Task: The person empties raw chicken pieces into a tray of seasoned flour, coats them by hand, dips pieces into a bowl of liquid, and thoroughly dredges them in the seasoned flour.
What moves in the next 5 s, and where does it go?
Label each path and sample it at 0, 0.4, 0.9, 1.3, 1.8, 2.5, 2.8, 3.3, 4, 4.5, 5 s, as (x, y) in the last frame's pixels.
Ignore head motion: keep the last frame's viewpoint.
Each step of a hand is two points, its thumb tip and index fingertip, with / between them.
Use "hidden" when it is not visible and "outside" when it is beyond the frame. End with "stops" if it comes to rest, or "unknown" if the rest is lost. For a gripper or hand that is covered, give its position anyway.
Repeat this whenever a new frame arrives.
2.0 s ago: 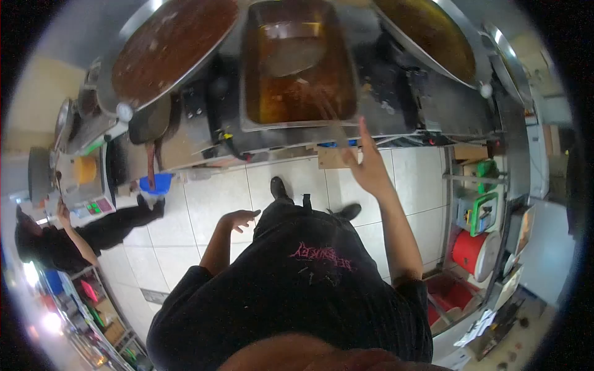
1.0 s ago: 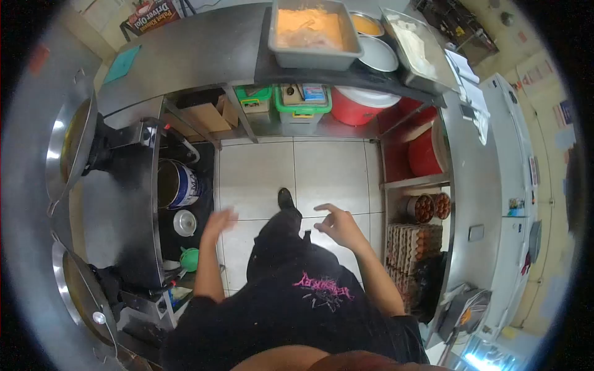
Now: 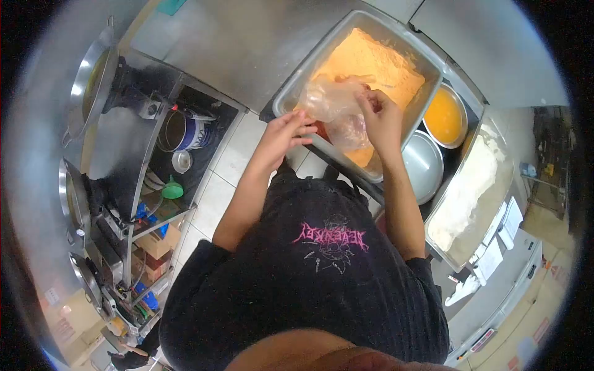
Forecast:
left hand: (301, 112)/(308, 112) (332, 80)/(333, 81) (327, 81)/(336, 66) (303, 55)/(340, 54) (313, 39)/(328, 35) (370, 123)/(361, 117) (363, 128)/(360, 124) (338, 120)/(339, 116) (337, 77)/(338, 71) (367, 47)/(358, 46) (360, 83)/(354, 86)
right hand: (355, 96)/(361, 100) (364, 102)/(374, 104) (333, 92)/(340, 97) (322, 115)/(327, 113) (331, 140)/(337, 138) (375, 128)/(377, 125) (358, 120)/(356, 110) (382, 85)/(352, 64) (379, 84)/(403, 82) (390, 56)/(399, 63) (372, 98)/(371, 102)

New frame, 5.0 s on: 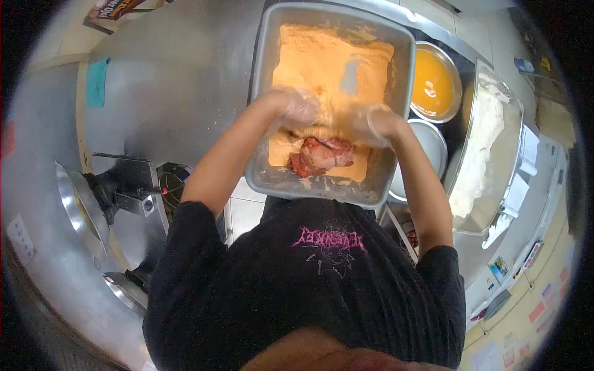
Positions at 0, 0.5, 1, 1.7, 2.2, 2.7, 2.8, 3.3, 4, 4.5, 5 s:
raw chicken pieces: (320, 153) (317, 150) (322, 139) (321, 117) (324, 105) (326, 141) (327, 129) (327, 118) (329, 105) (331, 114) (329, 127)
left hand: (320, 111)/(315, 109) (310, 110)/(302, 112) (305, 108)/(297, 108) (306, 129)/(310, 141) (301, 64)/(297, 66) (333, 94)/(333, 103) (320, 82)/(316, 91) (323, 95)/(312, 96) (313, 135)/(304, 135) (322, 74)/(309, 74) (336, 85)/(322, 81)
right hand: (341, 124)/(343, 121) (329, 114)/(343, 113) (355, 113)/(358, 119) (340, 132)/(318, 136) (343, 92)/(358, 88) (324, 104)/(326, 97) (339, 86)/(345, 89) (343, 93)/(343, 104) (328, 147)/(333, 143) (375, 104)/(380, 93) (334, 93)/(340, 92)

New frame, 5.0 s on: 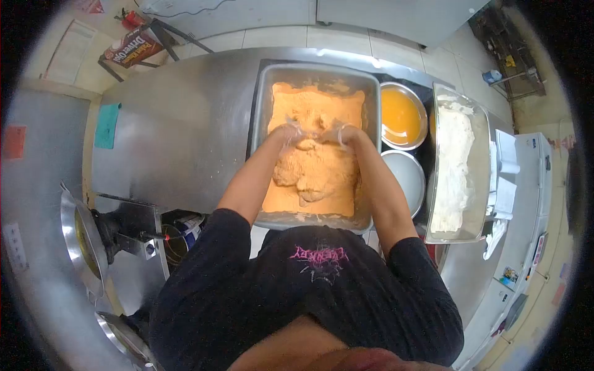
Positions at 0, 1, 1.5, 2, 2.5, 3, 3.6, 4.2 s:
raw chicken pieces: (316, 167) (315, 165) (316, 162) (319, 172) (319, 162) (314, 163) (314, 187) (317, 191)
left hand: (318, 131)/(307, 131) (299, 114)/(289, 117) (321, 127)/(313, 121) (314, 154)/(307, 149) (304, 146)/(301, 147) (302, 97)/(292, 96) (308, 171)/(303, 164) (309, 199)/(295, 168)
right hand: (317, 139)/(322, 138) (349, 133)/(350, 130) (304, 108)/(308, 111) (282, 105)/(278, 97) (285, 117)/(282, 113) (316, 101)/(309, 96) (335, 170)/(334, 169) (346, 176)/(341, 172)

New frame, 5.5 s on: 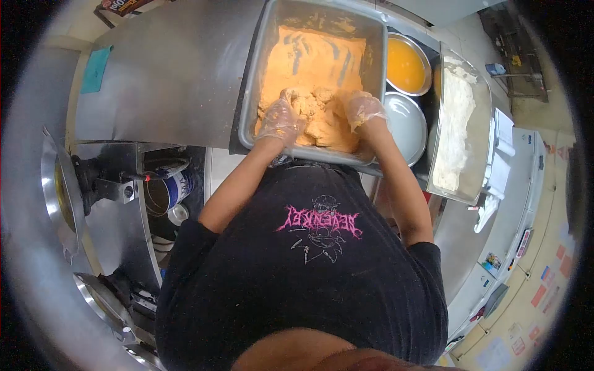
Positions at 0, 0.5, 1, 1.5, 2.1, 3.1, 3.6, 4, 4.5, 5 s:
raw chicken pieces: (316, 116) (316, 103) (315, 74) (312, 103) (318, 111) (316, 98) (311, 115) stops
left hand: (303, 121)/(290, 98) (295, 97)/(277, 78) (297, 43)/(279, 31) (297, 93)/(292, 88) (304, 98)/(296, 85) (312, 80)/(308, 76) (292, 124)/(287, 97) (300, 121)/(284, 104) (298, 125)/(286, 108) (311, 124)/(311, 107)
right hand: (353, 111)/(350, 104) (358, 97)/(362, 94) (344, 62)/(344, 55) (330, 100)/(330, 95) (348, 109)/(347, 112) (351, 100)/(352, 101) (353, 124)/(351, 119) (358, 121)/(353, 118) (346, 117)/(344, 112) (346, 121)/(342, 100)

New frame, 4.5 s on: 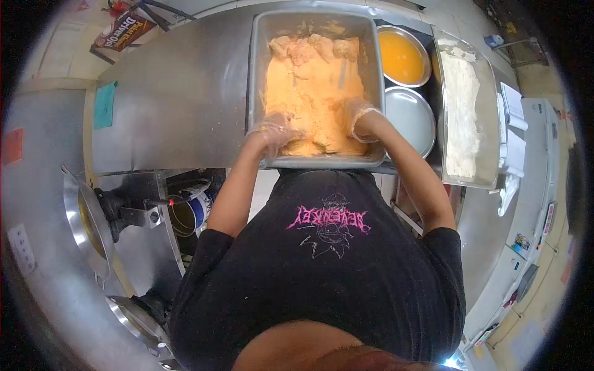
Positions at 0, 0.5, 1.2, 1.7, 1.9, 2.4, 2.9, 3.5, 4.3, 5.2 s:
raw chicken pieces: (317, 125) (317, 126) (318, 115) (319, 60) (315, 47) (315, 134) (315, 113) (317, 118) (318, 105) (332, 139)
left hand: (303, 137)/(291, 122) (316, 134)/(314, 117) (295, 117)/(281, 109) (314, 62)/(291, 55) (313, 86)/(301, 72) (305, 135)/(286, 122) (309, 124)/(295, 105) (305, 114)/(292, 103) (301, 108)/(287, 102) (322, 149)/(321, 129)
right hand: (351, 121)/(348, 116) (351, 126)/(343, 105) (350, 106)/(354, 103) (341, 63)/(340, 58) (348, 90)/(346, 80) (317, 128)/(324, 126) (351, 98)/(348, 94) (340, 105)/(343, 103) (355, 94)/(357, 89) (334, 151)/(338, 139)

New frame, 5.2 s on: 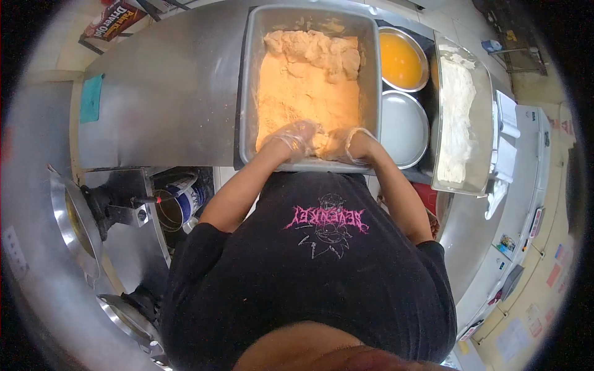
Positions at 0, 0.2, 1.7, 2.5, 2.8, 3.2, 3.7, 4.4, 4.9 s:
raw chicken pieces: (325, 144) (314, 127) (315, 140) (313, 126) (311, 121) (324, 65) (312, 42) (307, 41) (309, 48)
left hand: (314, 152)/(314, 131) (309, 136)/(300, 121) (319, 140)/(317, 138) (308, 119)/(313, 119) (315, 117)/(318, 116) (326, 109)/(307, 86) (305, 125)/(299, 121) (297, 95)/(286, 88) (342, 109)/(333, 94)
right hand: (327, 155)/(331, 143) (317, 142)/(320, 127) (329, 124)/(337, 124) (320, 130)/(325, 108) (320, 125)/(327, 114) (342, 77)/(350, 70) (313, 69)/(312, 67) (293, 52)/(283, 57) (369, 57)/(335, 46)

